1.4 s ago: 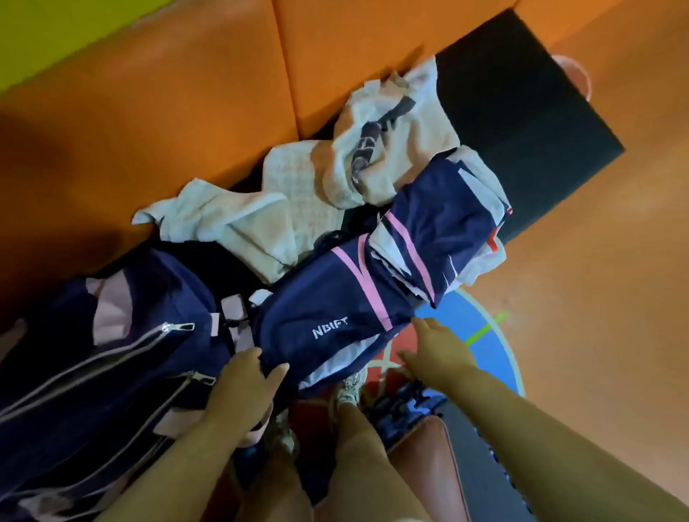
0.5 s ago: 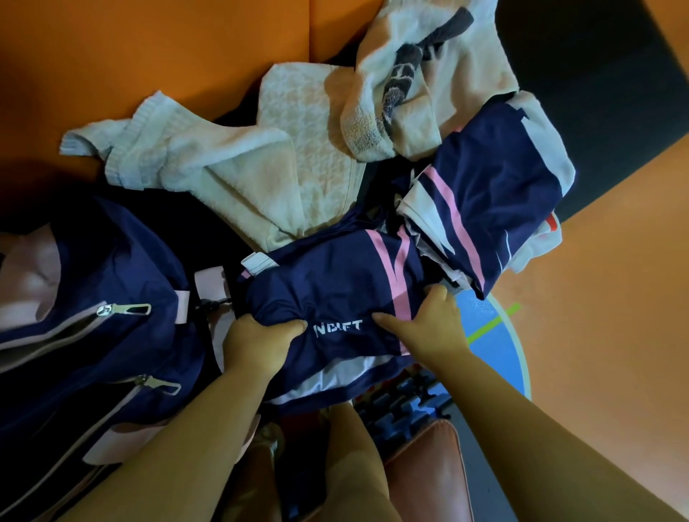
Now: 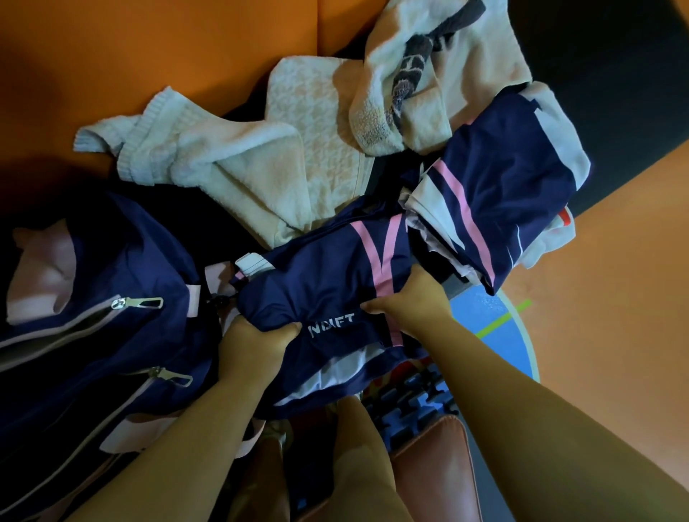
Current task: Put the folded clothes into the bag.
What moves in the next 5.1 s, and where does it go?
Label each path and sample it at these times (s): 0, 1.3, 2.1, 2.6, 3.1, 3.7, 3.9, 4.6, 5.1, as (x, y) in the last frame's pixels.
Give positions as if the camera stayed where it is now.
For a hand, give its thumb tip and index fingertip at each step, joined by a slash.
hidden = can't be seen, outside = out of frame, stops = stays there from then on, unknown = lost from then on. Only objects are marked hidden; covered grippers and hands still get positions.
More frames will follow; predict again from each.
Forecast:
navy jersey with pink stripes and lettering: (328, 301) (328, 290) (321, 304) (286, 354) outside (18, 456) outside outside outside
navy duffel bag with pink straps: (102, 339) (102, 339) (102, 339) (102, 339) (0, 414) (36, 378) (30, 394) outside (15, 442)
left hand: (300, 321)/(271, 309) (310, 310)/(311, 331) unknown
right hand: (359, 306)/(397, 280) (305, 344)/(354, 264) (342, 325)/(326, 262) (317, 387)/(307, 332) outside (141, 458)/(23, 436) (118, 458)/outside outside (40, 456)/outside

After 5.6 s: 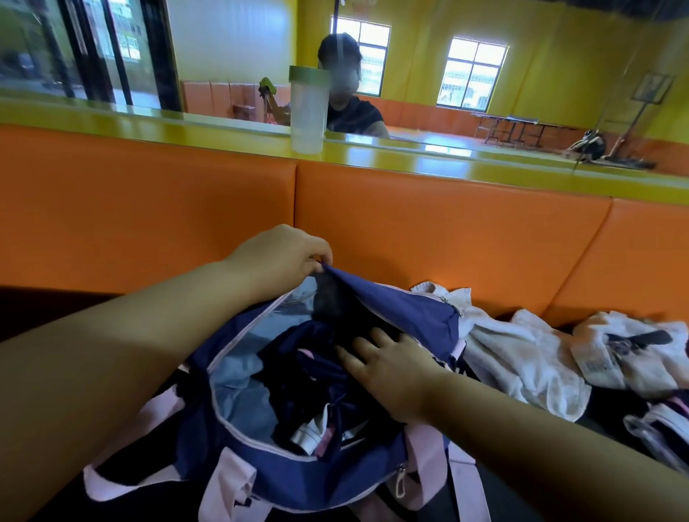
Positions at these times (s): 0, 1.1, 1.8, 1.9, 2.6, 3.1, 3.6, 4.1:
navy jersey with pink stripes and lettering: (321, 385) (348, 424) (342, 413) (343, 416) (340, 411) (332, 412) (323, 403) (338, 438)
navy duffel bag with pink straps: (318, 387) (320, 399) (320, 399) (320, 399) (320, 399) (323, 409) (317, 417) (315, 421)
left hand: (323, 261)/(332, 266) (333, 409)/(355, 389) (325, 348)/(325, 344) (319, 357)/(325, 343) (303, 412)/(299, 393) (309, 486)/(261, 489) (291, 505)/outside (288, 491)/(292, 505)
right hand: (375, 385)/(337, 337) (375, 438)/(354, 416) (371, 448)/(370, 441) (374, 475)/(380, 483) (342, 428)/(334, 356) (361, 480)/(364, 433) (312, 466)/(323, 461) outside/(389, 512)

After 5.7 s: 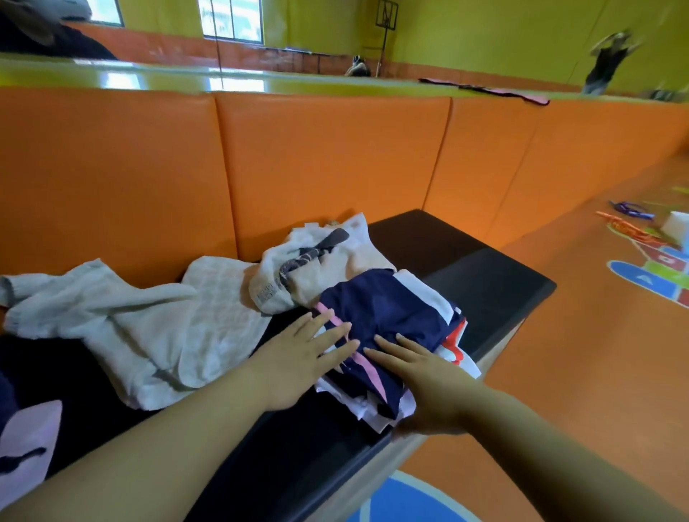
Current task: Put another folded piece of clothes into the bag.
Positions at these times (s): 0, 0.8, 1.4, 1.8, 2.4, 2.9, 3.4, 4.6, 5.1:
navy and white shorts with pink and red trim: (388, 334) (345, 389) (314, 431) (313, 428) (305, 442) (299, 442) (268, 440) outside outside
navy duffel bag with pink straps: (16, 430) (16, 430) (16, 430) (16, 430) (16, 430) (16, 430) (16, 430) outside outside

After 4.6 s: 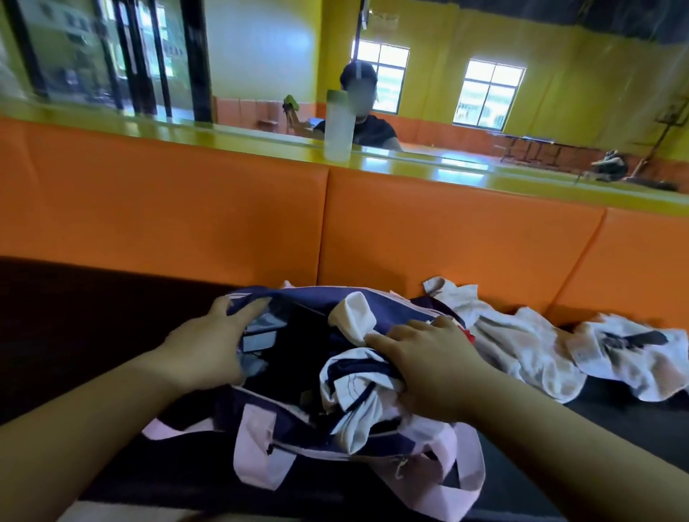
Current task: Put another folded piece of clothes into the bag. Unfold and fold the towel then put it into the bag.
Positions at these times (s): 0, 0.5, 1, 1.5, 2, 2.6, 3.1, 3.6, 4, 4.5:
navy and white shorts with pink and red trim: (371, 377) (335, 369) (326, 362) (291, 371) (286, 358) (285, 360) (320, 356) stops
navy duffel bag with pink straps: (328, 371) (336, 370) (346, 363) (336, 366) (337, 373) (336, 372) (319, 355) stops
left hand: (256, 366)/(271, 289) (236, 373)/(276, 282) (247, 366)/(283, 282) (217, 375)/(267, 288) (226, 389)/(259, 287) (235, 372)/(260, 309) (350, 398)/(349, 375) (553, 399)/(536, 392) (528, 379)/(524, 360) (484, 372)/(490, 374)
right hand: (380, 374)/(357, 328) (317, 374)/(306, 334) (319, 360)/(301, 333) (270, 385)/(243, 338) (268, 401)/(261, 401) (278, 419)/(259, 408) (466, 398)/(451, 374) (625, 422)/(615, 398) (569, 397)/(562, 364) (564, 382)/(564, 388)

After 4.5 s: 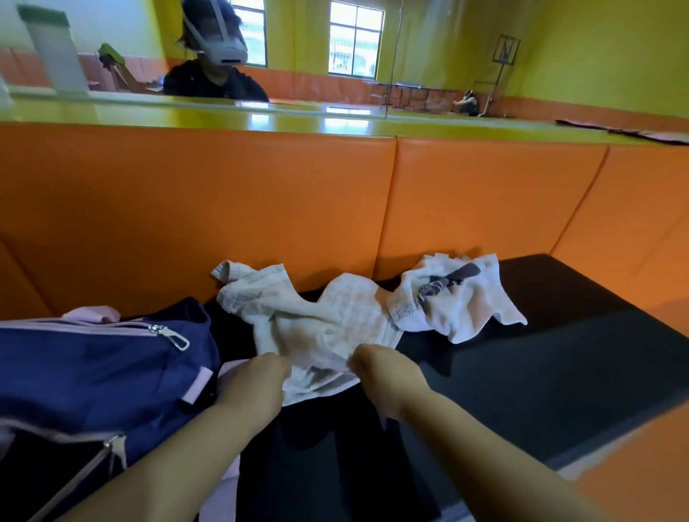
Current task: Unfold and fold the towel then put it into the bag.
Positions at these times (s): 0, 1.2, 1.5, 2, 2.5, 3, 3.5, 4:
pale houndstooth towel: (312, 334) (363, 424) (384, 404) (365, 399) (370, 380) (355, 408) (346, 398) (387, 411)
left hand: (277, 376)/(288, 375) (354, 520)/outside (274, 410)/(277, 423) (235, 339)/(222, 340) (150, 213)/(146, 215) (143, 178)/(142, 203) (86, 169)/(82, 159) (113, 164)/(135, 125)
right hand: (362, 363)/(361, 370) (477, 359)/(484, 389) (493, 360)/(493, 339) (555, 346)/(513, 327) (631, 274)/(600, 195) (686, 193)/(645, 169) (655, 265)/(650, 211) outside

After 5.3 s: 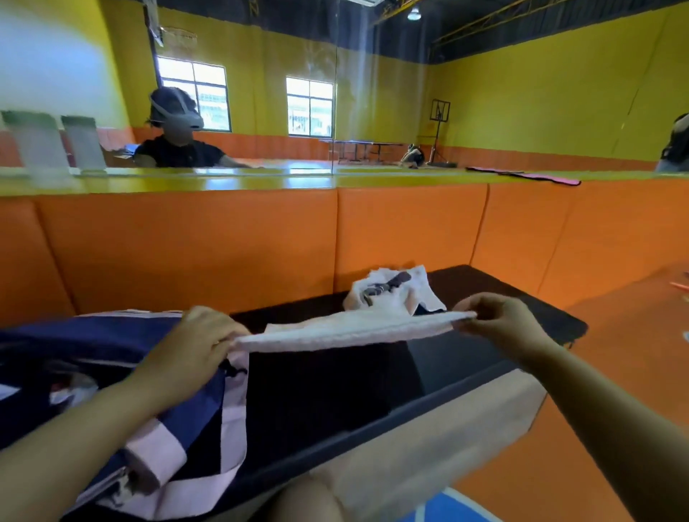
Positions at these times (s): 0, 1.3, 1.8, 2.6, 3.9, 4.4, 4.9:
pale houndstooth towel: (350, 332) (344, 375) (340, 376) (342, 387) (358, 359) (359, 363) (360, 356)
left hand: (238, 339)/(251, 343) (289, 329)/(289, 321) (305, 368)/(310, 352) (287, 425)/(298, 428) (328, 343)/(331, 339) (333, 344)/(318, 342) (339, 386)/(340, 360)
right hand: (457, 327)/(455, 317) (405, 337)/(411, 322) (365, 380)/(362, 371) (375, 473)/(346, 430) (388, 335)/(381, 346) (386, 344)/(400, 357) (381, 395)/(378, 362)

